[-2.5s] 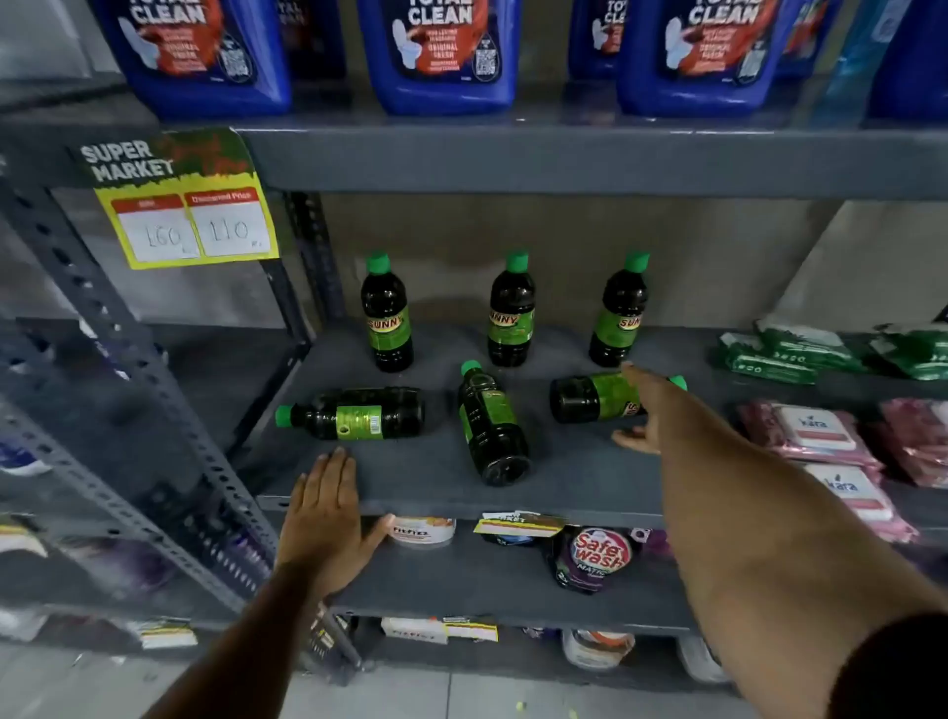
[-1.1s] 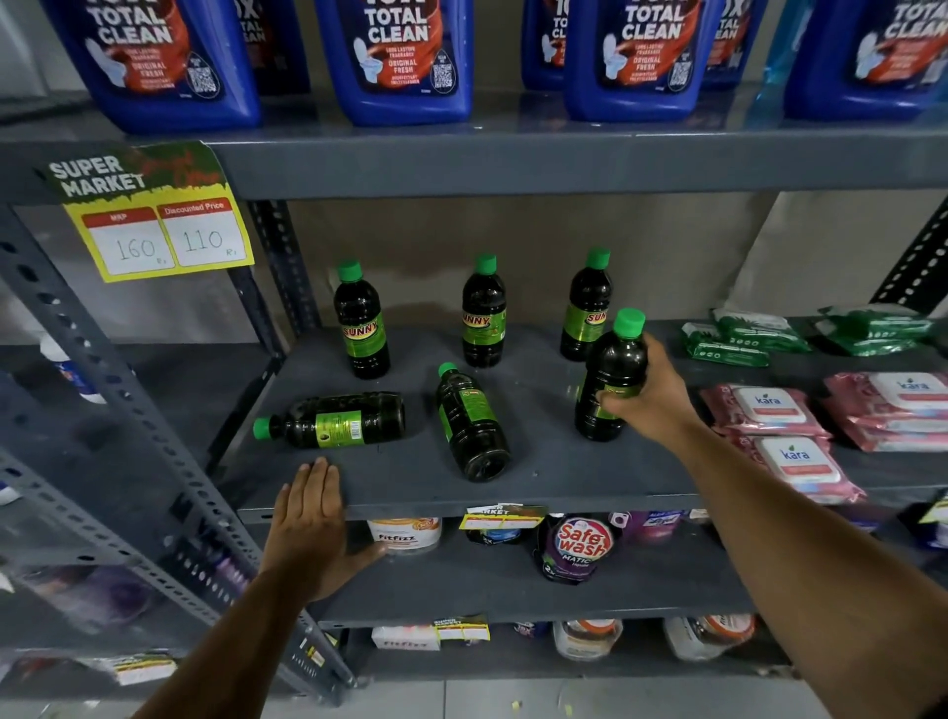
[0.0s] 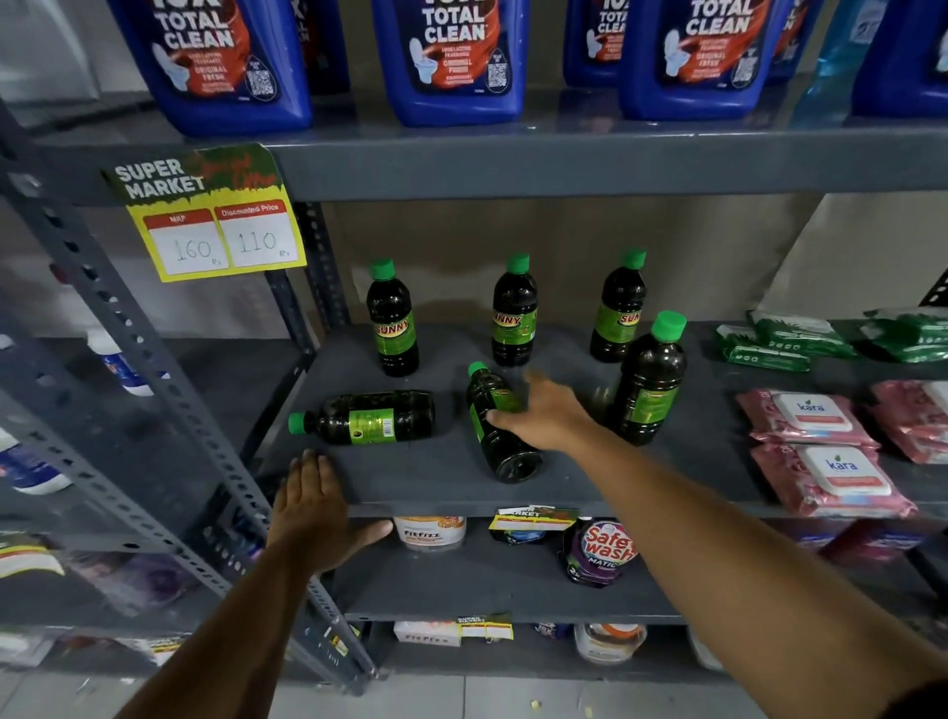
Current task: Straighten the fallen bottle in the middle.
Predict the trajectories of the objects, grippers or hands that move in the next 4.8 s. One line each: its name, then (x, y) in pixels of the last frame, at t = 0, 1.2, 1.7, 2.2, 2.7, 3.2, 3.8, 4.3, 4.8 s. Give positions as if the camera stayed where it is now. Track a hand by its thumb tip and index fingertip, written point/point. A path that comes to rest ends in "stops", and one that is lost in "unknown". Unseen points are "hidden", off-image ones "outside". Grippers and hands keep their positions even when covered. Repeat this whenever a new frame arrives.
dark bottle with green cap and label: (501, 422) (501, 422) (501, 422) (497, 419) (528, 364) (529, 374) (528, 377) stops
left hand: (393, 519)/(320, 451) (395, 540)/(323, 453) (393, 543)/(324, 451) (380, 530)/(313, 446) (380, 531)/(315, 447) (382, 531)/(314, 450) (381, 532)/(314, 448) (382, 533)/(316, 448) (366, 536)/(318, 446)
right hand: (488, 414)/(515, 386) (602, 419)/(653, 384) (608, 429)/(654, 398) (468, 424)/(513, 391) (493, 380)/(541, 355) (508, 412)/(546, 363) (504, 431)/(533, 387) (494, 429)/(541, 395) (398, 445)/(404, 396)

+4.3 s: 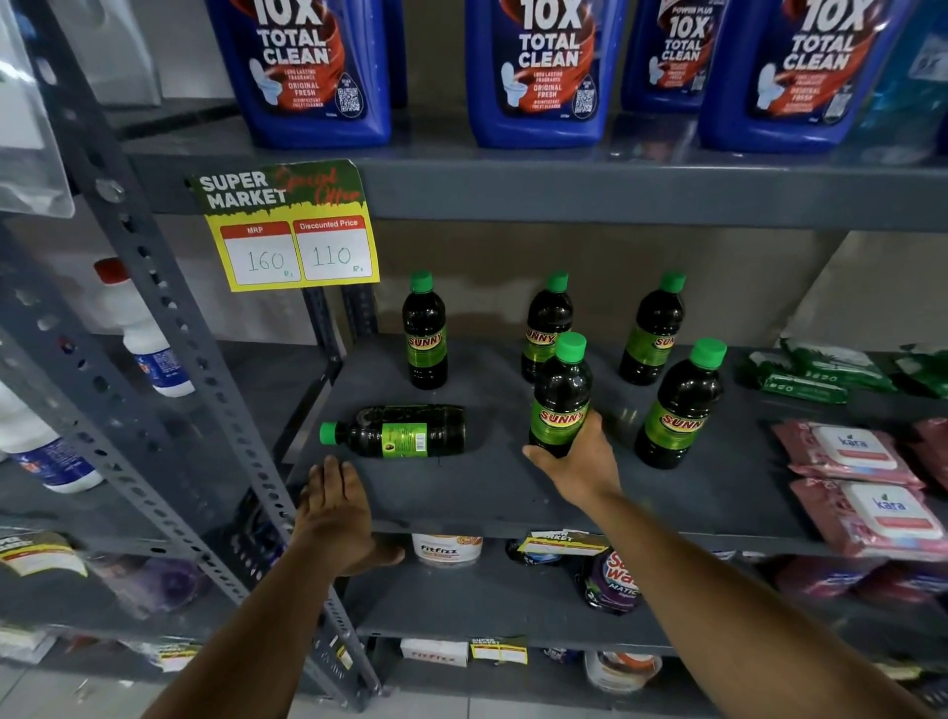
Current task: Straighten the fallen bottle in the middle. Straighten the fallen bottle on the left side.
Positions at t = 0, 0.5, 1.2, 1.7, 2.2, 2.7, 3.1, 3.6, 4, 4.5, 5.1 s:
dark bottle with green cap and label: (560, 397) (560, 402) (560, 402) (560, 402) (560, 402) (560, 402) (560, 402) (560, 402) (560, 402) (560, 413) (560, 448)
dark bottle with green cap and label: (398, 431) (398, 431) (383, 402) (426, 390) (419, 396) (418, 405) (407, 437) (404, 438) (399, 446) stops
right hand: (524, 448)/(572, 415) (431, 461)/(437, 410) (400, 435)/(402, 374) (403, 434)/(438, 379) (410, 447)/(434, 401) (407, 458)/(432, 412) (399, 491)/(422, 438) (398, 496)/(420, 444) (439, 478)/(500, 430) (532, 461)/(566, 419) (526, 506)/(564, 444)

